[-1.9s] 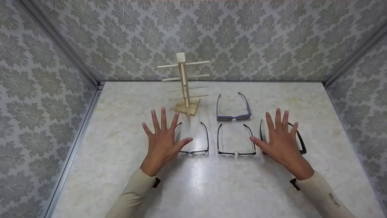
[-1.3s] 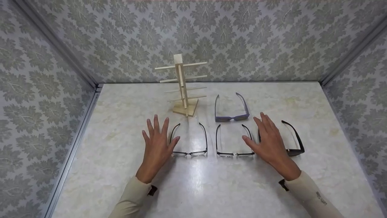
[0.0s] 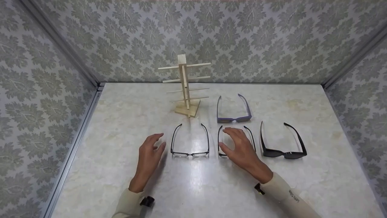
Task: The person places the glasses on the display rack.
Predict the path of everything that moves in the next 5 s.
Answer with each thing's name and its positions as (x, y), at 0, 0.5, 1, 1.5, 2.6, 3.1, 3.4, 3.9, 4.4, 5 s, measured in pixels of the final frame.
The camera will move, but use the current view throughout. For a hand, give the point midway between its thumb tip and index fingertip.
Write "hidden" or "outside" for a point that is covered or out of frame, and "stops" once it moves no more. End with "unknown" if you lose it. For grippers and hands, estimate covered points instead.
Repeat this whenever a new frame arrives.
thin black-framed eyeglasses: (190, 154) (190, 154) (190, 154) (191, 155) (191, 151) (191, 143) (192, 139) (192, 130) (190, 123) (187, 119)
left hand: (162, 137) (165, 140) (168, 142) (169, 143) (169, 140) (168, 132) (169, 129) (171, 121) (170, 116) (168, 111)
right hand: (217, 136) (210, 139) (205, 141) (204, 141) (205, 138) (205, 131) (205, 126) (205, 118) (202, 113) (199, 108)

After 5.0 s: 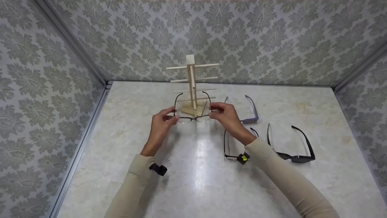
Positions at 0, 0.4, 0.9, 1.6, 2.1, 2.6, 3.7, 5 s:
left hand: (174, 110) (174, 108) (175, 106) (176, 106) (176, 107) (175, 106) (180, 126) (214, 143)
right hand: (206, 108) (204, 105) (205, 104) (207, 105) (207, 105) (209, 105) (241, 121) (252, 147)

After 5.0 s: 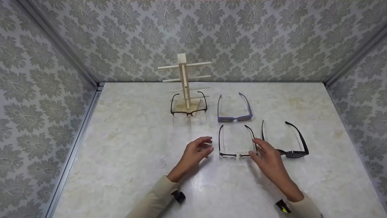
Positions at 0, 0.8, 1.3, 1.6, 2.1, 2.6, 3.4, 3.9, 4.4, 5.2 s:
half-rim eyeglasses with metal bridge: (238, 156) (236, 156) (235, 156) (232, 154) (229, 152) (224, 149) (213, 142) (205, 137) (198, 127) (192, 116)
left hand: (209, 142) (215, 146) (215, 146) (213, 144) (208, 141) (204, 137) (191, 132) (182, 128) (174, 119) (171, 108)
right hand: (247, 145) (244, 148) (245, 147) (245, 146) (242, 145) (239, 141) (230, 131) (221, 125) (213, 114) (207, 104)

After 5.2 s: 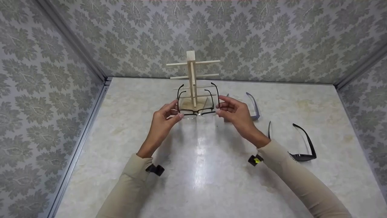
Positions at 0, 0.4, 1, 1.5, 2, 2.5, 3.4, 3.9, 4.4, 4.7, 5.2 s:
half-rim eyeglasses with metal bridge: (199, 114) (197, 109) (195, 103) stops
left hand: (177, 106) (176, 101) (175, 95) (175, 95) (175, 95) (175, 96) (173, 113) (187, 120) (199, 126) (207, 127) (219, 130)
right hand: (214, 103) (212, 98) (210, 93) (208, 92) (209, 94) (208, 94) (232, 101) (251, 109) (273, 116) (284, 121) (302, 129)

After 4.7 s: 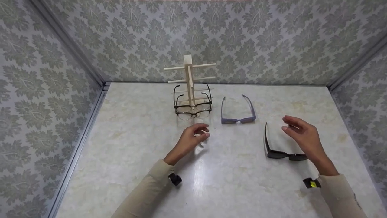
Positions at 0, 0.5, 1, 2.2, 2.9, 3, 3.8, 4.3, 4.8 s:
black sunglasses: (288, 156) (288, 156) (288, 156) (288, 155) (288, 155) (288, 156) (285, 154) (281, 152) (276, 149)
left hand: (205, 129) (217, 131) (230, 132) (257, 138) (263, 142) (263, 142) (259, 139) (257, 137) (251, 134)
right hand: (279, 121) (298, 129) (302, 137) (301, 143) (301, 145) (301, 146) (300, 146) (299, 142) (293, 139)

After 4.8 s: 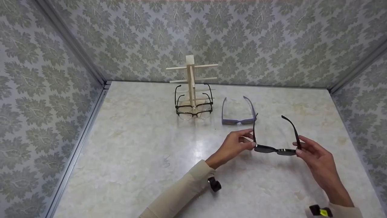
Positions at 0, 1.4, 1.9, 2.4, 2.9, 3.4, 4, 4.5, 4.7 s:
black sunglasses: (276, 151) (259, 140) (252, 137) (246, 132) (236, 130) (226, 130) (210, 125) (204, 119) (203, 116)
left hand: (251, 136) (234, 126) (226, 123) (219, 119) (209, 119) (197, 118) (180, 115) (176, 109) (175, 106)
right hand: (293, 141) (276, 131) (270, 127) (264, 122) (255, 119) (245, 117) (229, 113) (223, 107) (222, 104)

